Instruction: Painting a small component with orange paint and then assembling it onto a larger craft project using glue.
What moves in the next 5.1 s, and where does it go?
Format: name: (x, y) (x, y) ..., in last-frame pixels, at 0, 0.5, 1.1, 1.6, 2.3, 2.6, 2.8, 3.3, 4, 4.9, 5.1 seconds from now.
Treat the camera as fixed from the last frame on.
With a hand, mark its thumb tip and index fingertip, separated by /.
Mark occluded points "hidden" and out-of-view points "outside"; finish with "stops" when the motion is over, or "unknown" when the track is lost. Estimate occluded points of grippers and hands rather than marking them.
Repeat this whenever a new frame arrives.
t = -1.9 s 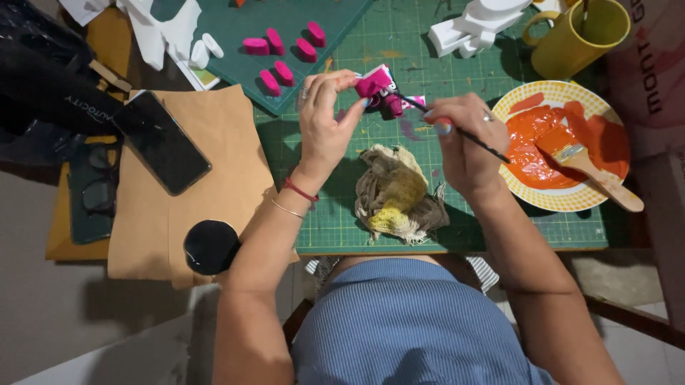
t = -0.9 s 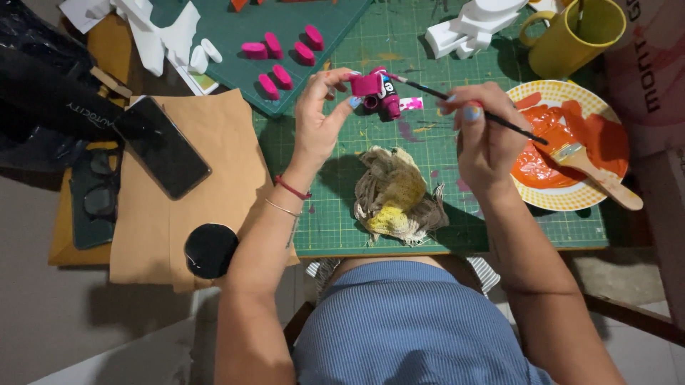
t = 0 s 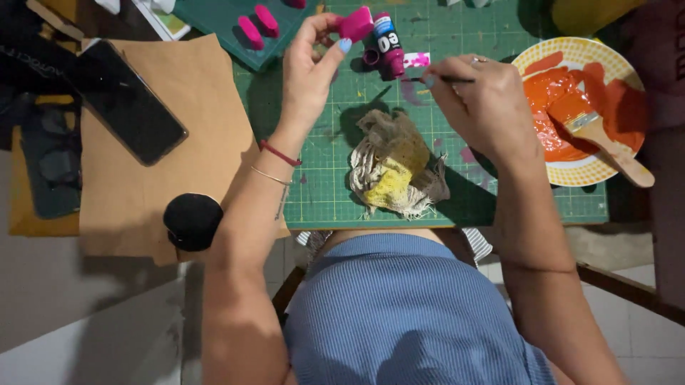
small pink oval piece: (356, 24) (361, 27) (363, 31) (369, 31) (376, 50) (378, 51) (378, 51) (377, 51) (376, 44) (372, 37) (366, 31)
thin black paintbrush: (441, 78) (416, 105) (413, 105) (520, 68) (506, 66) (513, 64) (512, 65) (509, 68) (504, 75) (494, 81) (457, 86)
left hand: (347, 41)/(342, 21) (352, 45)/(348, 23) (353, 49)/(351, 27) (356, 47)/(355, 20) (363, 59)/(368, 34) (363, 60)/(369, 35) (363, 61)/(368, 35) (363, 59)/(368, 34) (366, 63)/(370, 33) (361, 55)/(368, 31) (354, 49)/(364, 28)
right hand: (429, 77)/(436, 82) (423, 129)/(413, 110) (426, 137)/(404, 116) (546, 65)/(510, 68) (526, 57)/(492, 60) (528, 55)/(491, 59) (528, 56)/(494, 59) (522, 58)/(487, 63) (511, 64)/(476, 70) (497, 81)/(466, 74) (460, 100)/(439, 78)

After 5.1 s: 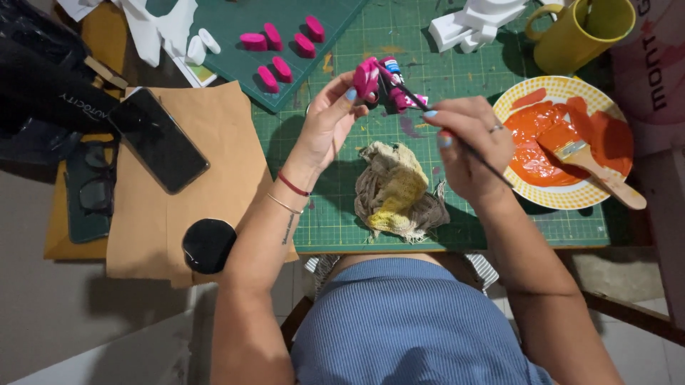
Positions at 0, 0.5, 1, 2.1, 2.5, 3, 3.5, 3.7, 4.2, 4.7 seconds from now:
small pink oval piece: (366, 78) (366, 77) (366, 76) (364, 77) (357, 67) (359, 71) (362, 74) (356, 70) (359, 73) (362, 75)
thin black paintbrush: (441, 122) (432, 131) (434, 141) (446, 123) (448, 114) (410, 87) (398, 63) (405, 73) (446, 118) (434, 122)
left hand: (356, 93)/(364, 76) (355, 92)/(359, 70) (355, 92)/(359, 70) (352, 89)/(362, 71) (345, 84)/(352, 69) (350, 85)/(357, 70) stops
right hand: (443, 133)/(426, 116) (432, 141)/(415, 127) (430, 142)/(411, 132) (444, 130)/(426, 120) (440, 111)/(427, 114) (398, 88)/(394, 96) (388, 66)/(392, 83) (402, 68)/(396, 81) (444, 118)/(426, 110) (435, 122)/(419, 113)

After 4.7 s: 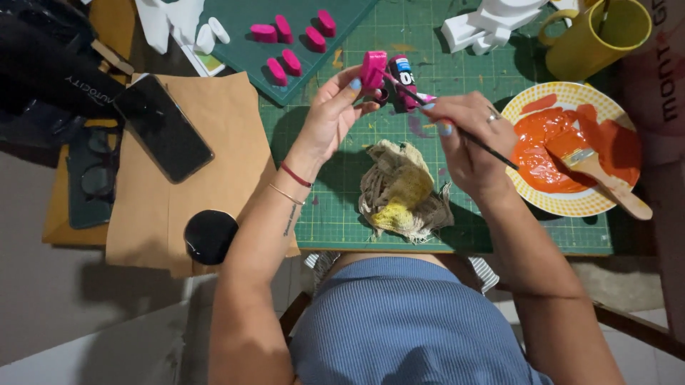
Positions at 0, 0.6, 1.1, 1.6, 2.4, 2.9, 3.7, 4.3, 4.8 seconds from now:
small pink oval piece: (374, 70) (375, 73) (371, 72) (371, 73) (376, 90) (380, 88) (387, 95) (374, 68) (373, 68)
thin black paintbrush: (447, 119) (461, 113) (460, 120) (461, 117) (503, 110) (519, 95) (508, 94) (441, 120) (445, 120)
left hand: (362, 85)/(369, 67) (362, 88)/(371, 69) (355, 84)/(366, 67) (354, 86)/(366, 69) (362, 98)/(376, 79) (363, 94)/(371, 74) (372, 99)/(380, 81) (366, 83)/(362, 61) (366, 82)/(362, 62)
right hand: (448, 119)/(433, 109) (462, 112)/(442, 109) (459, 121)/(438, 114) (461, 124)/(440, 115) (505, 105)/(474, 103) (548, 87)/(516, 95) (517, 85)/(490, 89) (441, 125)/(430, 114) (437, 120)/(427, 112)

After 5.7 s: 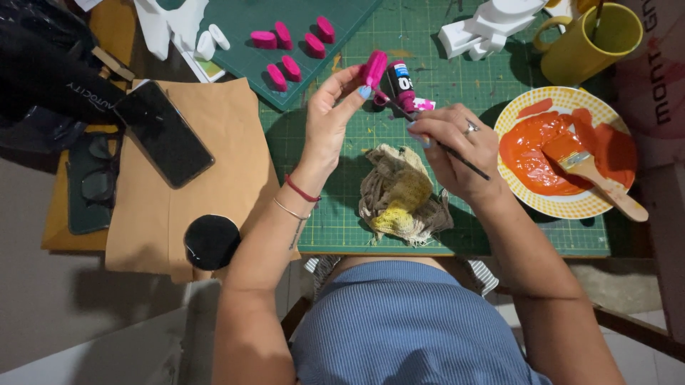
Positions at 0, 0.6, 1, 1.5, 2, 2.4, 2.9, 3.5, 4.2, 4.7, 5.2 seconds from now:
small pink oval piece: (375, 70) (376, 71) (378, 71) (376, 71) (266, 35) (249, 63) (248, 58) (252, 66) (253, 63) stops
thin black paintbrush: (431, 135) (443, 121) (450, 119) (475, 98) (468, 105) (457, 111) (432, 110) (370, 107) (283, 47) (285, 39) (289, 37)
left hand: (367, 90)/(363, 67) (369, 91)/(364, 66) (371, 92)/(364, 66) (366, 90)/(362, 65) (255, 36)/(250, 54) (236, 65)/(233, 57) (245, 59)/(238, 56) (238, 54)/(234, 49) (229, 58)/(233, 49) (242, 56)/(238, 72) (250, 58)/(240, 66)
right hand: (425, 135)/(414, 129) (443, 125)/(426, 116) (442, 118)/(430, 113) (479, 102)/(459, 93) (470, 105)/(449, 98) (454, 107)/(437, 101) (430, 109)/(415, 107) (361, 102)/(350, 103) (269, 50)/(270, 56) (275, 37)/(272, 45) (283, 37)/(277, 39)

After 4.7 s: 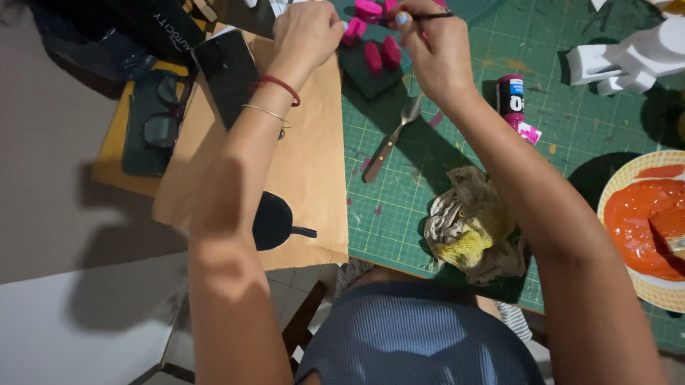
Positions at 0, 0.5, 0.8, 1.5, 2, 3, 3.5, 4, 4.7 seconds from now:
thin black paintbrush: (412, 18) (417, 18) (422, 21) (411, 15) (402, 12) (383, 32) (390, 31) (393, 31) (396, 19)
left hand: (339, 20)/(329, 38) (348, 24)/(334, 31) (351, 27)/(332, 40) (332, 25)/(320, 29) (331, 25)/(334, 13) (328, 24)/(341, 22) (328, 21)/(342, 21) (330, 19)/(344, 23) (339, 27)/(344, 20)
right hand: (404, 14)/(393, 22) (412, 16)/(400, 16) (421, 22)/(408, 18) (406, 14)/(394, 29) (394, 11)/(383, 15) (376, 31)/(375, 41) (382, 28)/(380, 42) (385, 27)/(383, 42) (391, 17)/(383, 13)

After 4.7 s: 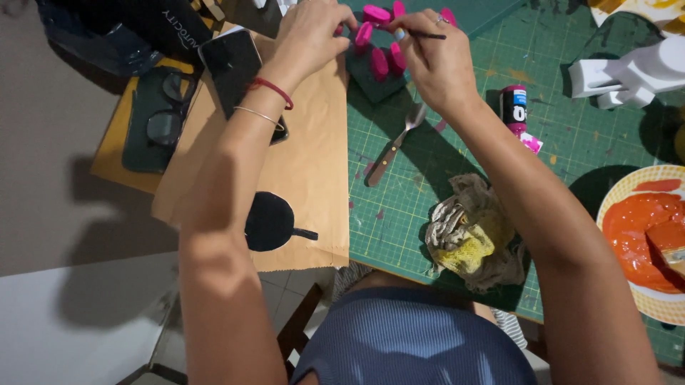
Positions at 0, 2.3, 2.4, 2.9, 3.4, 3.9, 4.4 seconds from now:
thin black paintbrush: (407, 32) (605, 147) (643, 153) (668, 156) (664, 160) (554, 191) (545, 188)
small white oval piece: hidden outside (407, 9) (492, 107) (497, 125) (466, 150) (451, 145)
left hand: (346, 35)/(352, 29) (349, 2)/(344, 9) (384, 18)/(387, 18) (483, 124)/(494, 105) (484, 141)/(498, 117) (449, 156)/(466, 143) (442, 151)/(455, 139)
right hand: (402, 29)/(393, 25) (607, 144)/(582, 132) (647, 148)/(617, 136) (680, 148)/(638, 145) (684, 156)/(641, 149) (528, 224)/(553, 196) (497, 254)/(536, 191)

